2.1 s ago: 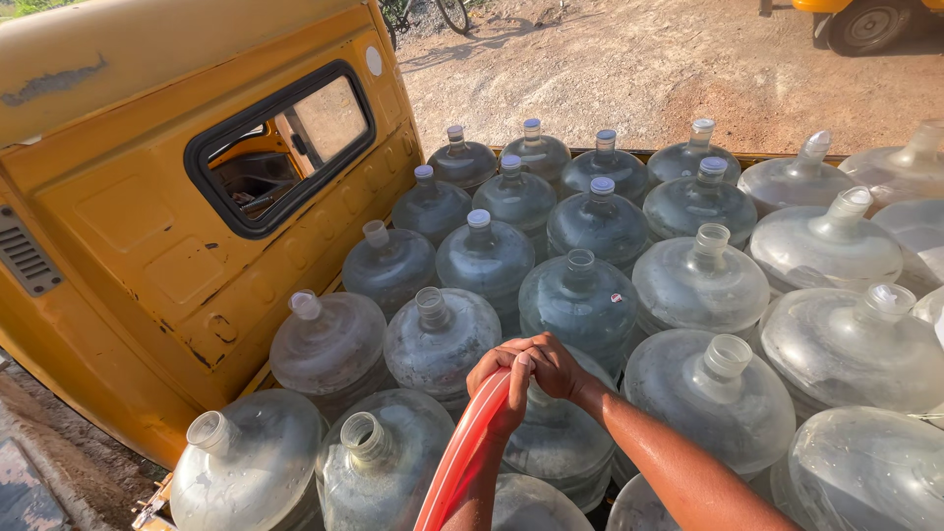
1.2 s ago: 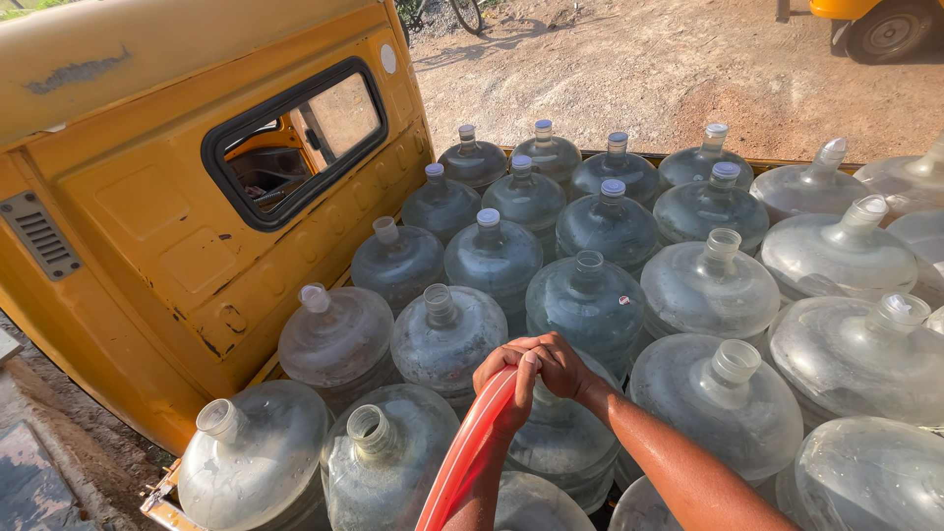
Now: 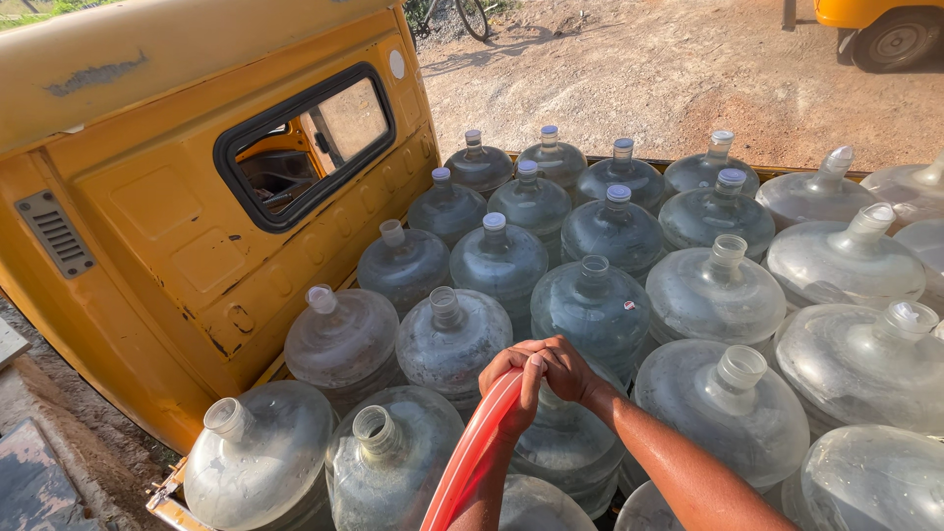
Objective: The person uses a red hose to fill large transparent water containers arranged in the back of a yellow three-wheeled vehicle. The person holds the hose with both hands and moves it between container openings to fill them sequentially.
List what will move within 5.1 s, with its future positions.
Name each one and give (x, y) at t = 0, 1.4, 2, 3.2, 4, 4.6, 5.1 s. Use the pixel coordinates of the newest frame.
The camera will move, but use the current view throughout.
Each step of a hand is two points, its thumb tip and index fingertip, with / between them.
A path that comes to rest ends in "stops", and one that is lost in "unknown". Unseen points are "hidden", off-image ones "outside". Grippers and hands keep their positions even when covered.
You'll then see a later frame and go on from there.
red hose: (470, 447) (440, 438) (425, 475) outside outside outside outside
left hand: (537, 356)/(536, 369) (530, 333)/(524, 340) (539, 331)/(529, 336) outside outside outside outside
right hand: (534, 353)/(536, 370) (521, 332)/(507, 341) (526, 317)/(527, 336) (464, 512)/(461, 519) (463, 526)/(457, 524) (465, 517)/(477, 523) (458, 517)/(464, 522)

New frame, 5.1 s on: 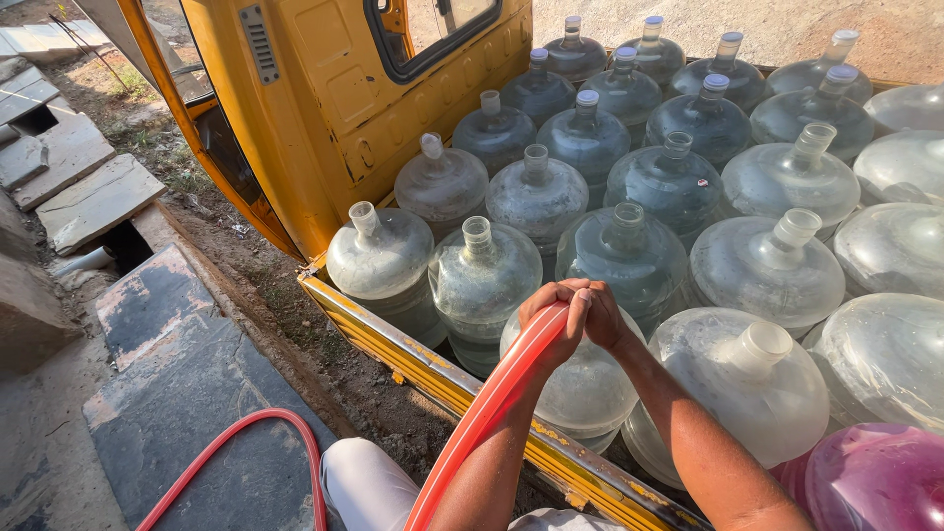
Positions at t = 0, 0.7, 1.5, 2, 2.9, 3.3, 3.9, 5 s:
red hose: (476, 416) (474, 411) (471, 403) (474, 401) (486, 393) (490, 391) (506, 381) (515, 377)

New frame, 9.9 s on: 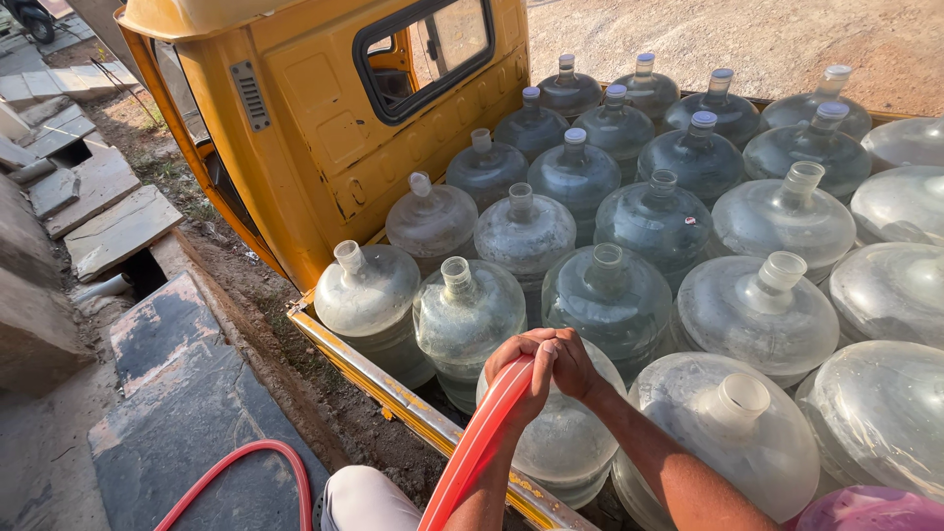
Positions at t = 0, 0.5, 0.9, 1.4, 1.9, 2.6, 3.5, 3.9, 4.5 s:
red hose: (472, 440) (458, 467) (448, 488) (440, 491) (462, 443) (454, 463) stops
right hand: (542, 343)/(548, 352) (541, 345)/(550, 352) (540, 350)/(541, 356) (536, 351)/(531, 356) (536, 346)/(521, 345) (542, 343)/(533, 352) (541, 343)/(534, 353) (539, 341)/(540, 355) (541, 344)/(530, 352)

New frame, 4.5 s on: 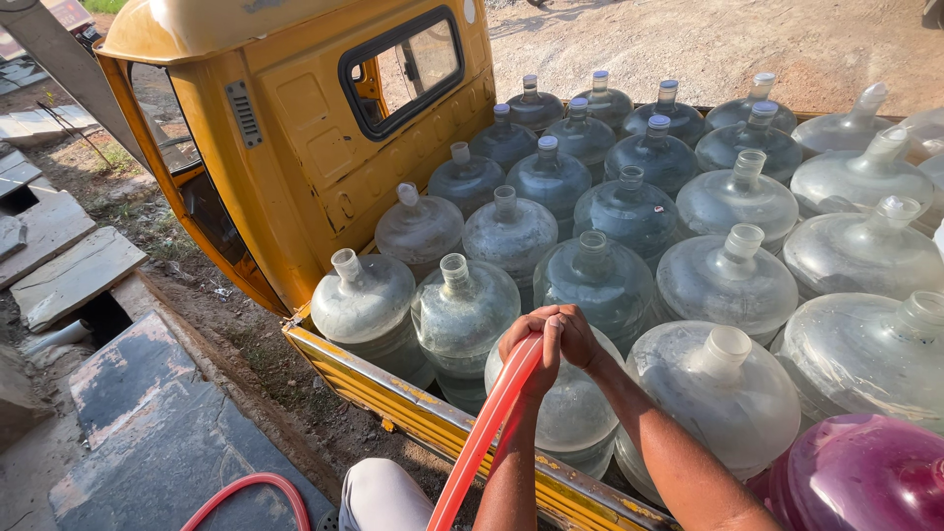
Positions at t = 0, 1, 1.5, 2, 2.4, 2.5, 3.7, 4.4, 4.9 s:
red hose: (479, 431) (474, 433) (472, 436) (472, 436) (470, 436) (470, 434) (453, 412) (452, 422) (455, 455)
left hand: (556, 317)/(552, 325) (552, 317)/(549, 324) (550, 318)/(548, 324) (550, 317)/(549, 326) (551, 319)/(548, 328) (550, 319)/(548, 327) (534, 295)/(533, 305) (545, 314)/(534, 301) (547, 327)/(548, 307)

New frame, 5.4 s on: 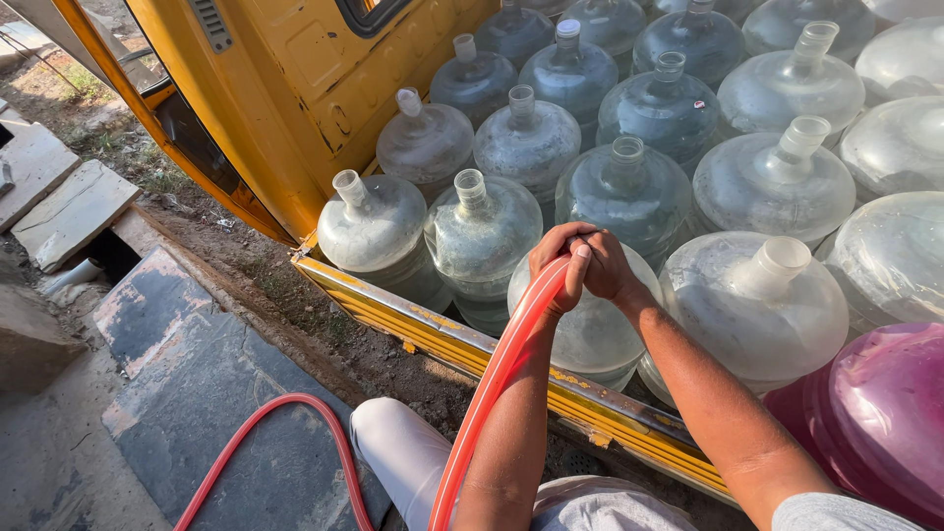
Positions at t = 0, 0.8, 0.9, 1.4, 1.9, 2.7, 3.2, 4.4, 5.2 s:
red hose: (485, 391) (475, 385) (474, 385) (472, 381) (474, 379) (473, 380) (474, 376) (476, 371) (476, 362)
left hand: (584, 247)/(587, 226) (580, 250)/(583, 228) (579, 250)/(582, 228) (578, 251)/(580, 228) (577, 249)/(582, 228) (577, 249)/(582, 230) (578, 245)/(582, 223) (578, 244)/(582, 221) (560, 248)/(565, 242)

